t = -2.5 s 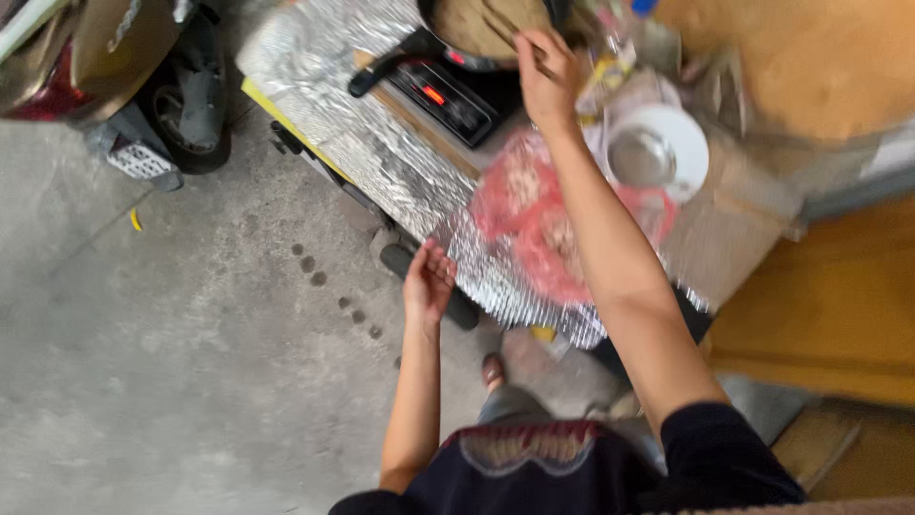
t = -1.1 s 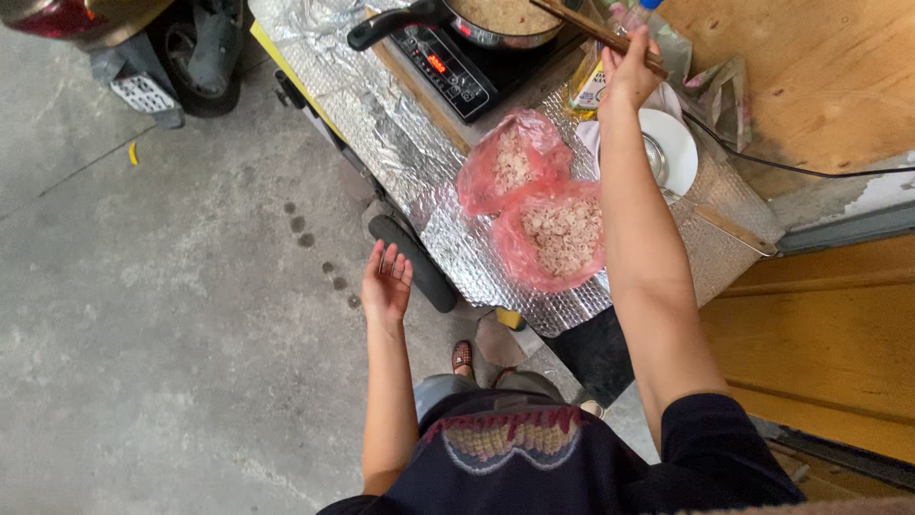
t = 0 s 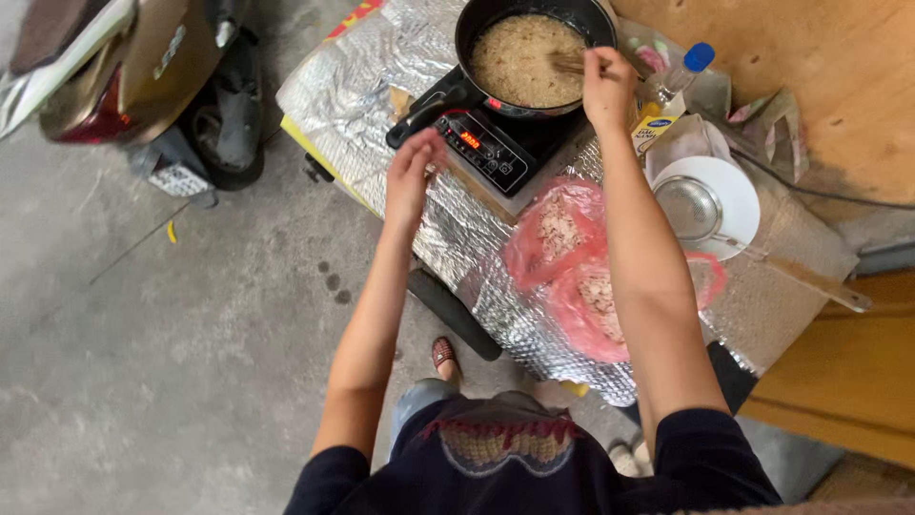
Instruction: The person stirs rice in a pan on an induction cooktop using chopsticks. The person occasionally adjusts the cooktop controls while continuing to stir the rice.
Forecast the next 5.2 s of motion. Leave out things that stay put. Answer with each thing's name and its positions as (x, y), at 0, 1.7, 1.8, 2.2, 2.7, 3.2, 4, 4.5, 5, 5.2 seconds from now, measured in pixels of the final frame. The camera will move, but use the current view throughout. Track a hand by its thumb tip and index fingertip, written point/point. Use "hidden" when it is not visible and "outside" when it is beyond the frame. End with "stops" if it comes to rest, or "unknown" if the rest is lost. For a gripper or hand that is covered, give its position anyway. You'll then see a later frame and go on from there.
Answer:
pair of wooden chopsticks: (589, 66) hidden (576, 60) (574, 35) (539, 31) (563, 29) (539, 41) (573, 34) (520, 34) (592, 15)
left hand: (426, 145)/(434, 130) (436, 123)/(436, 96) (438, 123)/(439, 96) (446, 122)/(443, 94) (439, 130)/(438, 97) (441, 128)/(440, 98) (444, 118)/(440, 94) stops

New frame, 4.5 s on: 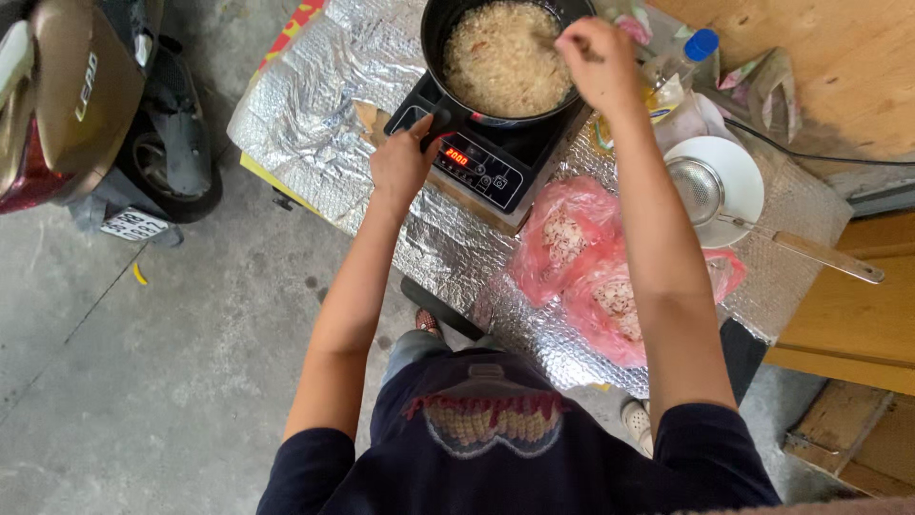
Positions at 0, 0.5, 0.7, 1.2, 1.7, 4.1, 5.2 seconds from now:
pair of wooden chopsticks: (575, 46) (516, 49) (592, 21) (563, 71) (587, 57) hidden (469, 61)
left hand: (438, 141)/(428, 110) (432, 143)/(423, 113) (433, 145)/(426, 114) (434, 143)/(426, 113) (442, 144)/(433, 108) (437, 164)/(424, 124) (436, 167)/(428, 140)
right hand: (565, 33)/(569, 35) (528, 37)/(528, 40) (604, 0)/(603, 8) (581, 40)/(578, 46) (594, 23)/(601, 36) unknown

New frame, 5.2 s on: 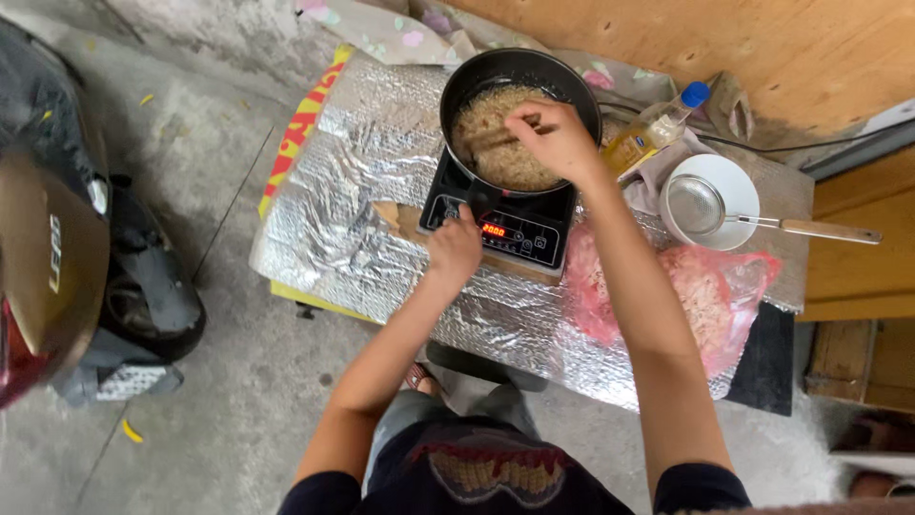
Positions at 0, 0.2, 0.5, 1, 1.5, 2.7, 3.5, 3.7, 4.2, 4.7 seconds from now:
pair of wooden chopsticks: (509, 134) (546, 106) (561, 121) (552, 117) (590, 124) (634, 92) (637, 90) (620, 104) (559, 121) (610, 82)
left hand: (473, 228)/(458, 207) (464, 233)/(458, 210) (463, 231)/(460, 207) (464, 229)/(463, 212) (473, 219)/(464, 203) (476, 214)/(468, 205) (484, 212)/(463, 201) stops
right hand: (518, 119)/(517, 118) (560, 85)/(558, 91) (570, 103)/(571, 108) (563, 99)/(561, 101) (597, 98)/(591, 104) (647, 69)/(641, 79) (649, 71)/(644, 78) (626, 84)/(625, 91) (562, 117)/(558, 114) (610, 69)/(611, 74)

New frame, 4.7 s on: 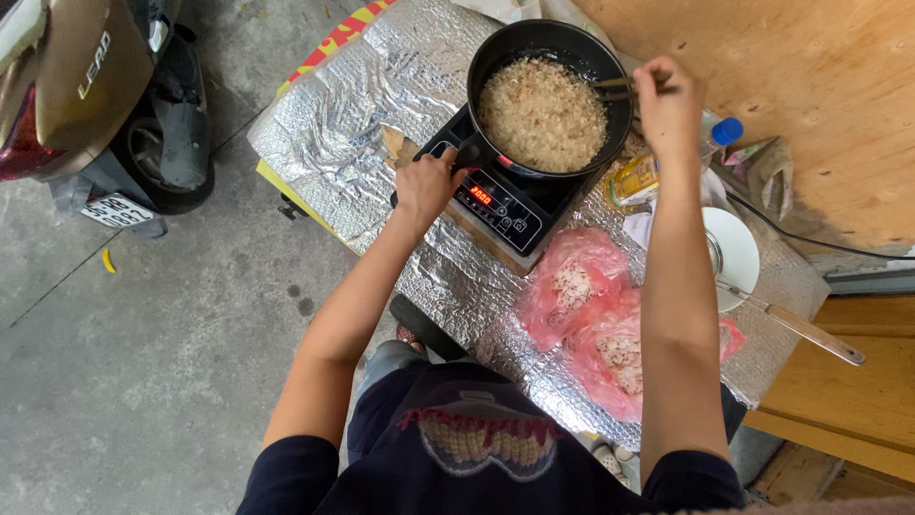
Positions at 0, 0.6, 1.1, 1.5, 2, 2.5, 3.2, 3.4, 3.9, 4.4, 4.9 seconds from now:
pair of wooden chopsticks: (632, 87) (594, 113) (610, 116) (638, 123) (624, 116) (652, 113) (623, 95) (634, 114) (643, 92) (574, 104) (556, 113)
left hand: (464, 173)/(450, 153) (467, 170)/(451, 152) (468, 170)/(453, 151) (469, 171)/(452, 153) (469, 170)/(452, 153) (468, 169)/(454, 152) (658, 370)/(660, 359) (610, 329)/(612, 317) (465, 197)/(455, 156) stops
right hand: (636, 72)/(636, 79) (623, 93)/(617, 95) (625, 101)/(622, 104) (664, 88)/(654, 96) (640, 90)/(635, 98) (663, 101)/(658, 104) (617, 69)/(624, 77) (635, 68)/(633, 88) (659, 68)/(656, 82) (585, 95)/(584, 99) (587, 98)/(583, 102)

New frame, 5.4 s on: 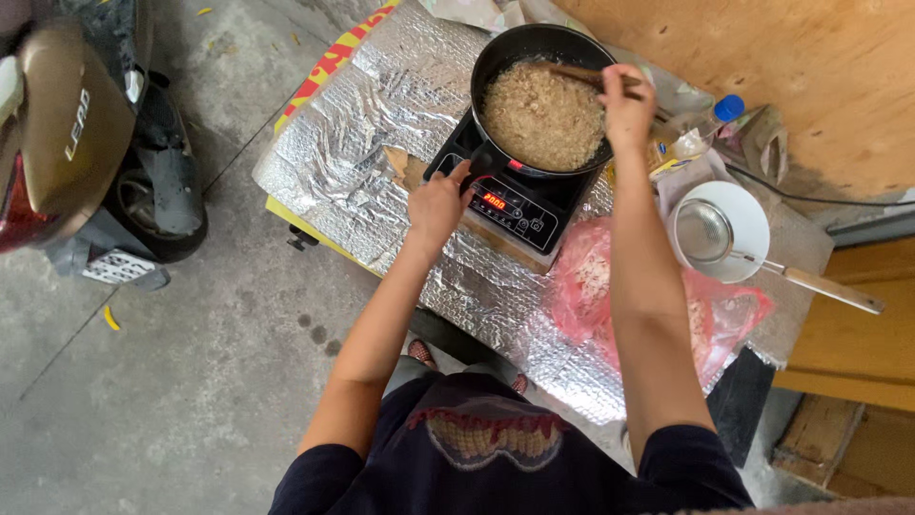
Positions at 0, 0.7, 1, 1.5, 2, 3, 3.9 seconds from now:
pair of wooden chopsticks: (592, 79) (590, 94) (647, 72) (603, 117) (642, 101) (632, 116) (609, 130)
left hand: (471, 191)/(466, 160) (475, 184)/(467, 156) (476, 181)/(471, 152) (475, 177)/(469, 152) (473, 176)/(470, 146) (477, 173)/(473, 142) (484, 207)/(489, 172)
right hand: (609, 68)/(608, 70) (618, 59)/(610, 67) (657, 53)/(656, 63) (620, 87)/(616, 92) (646, 81)/(645, 81) (635, 100)/(639, 103) (610, 127)/(613, 129)

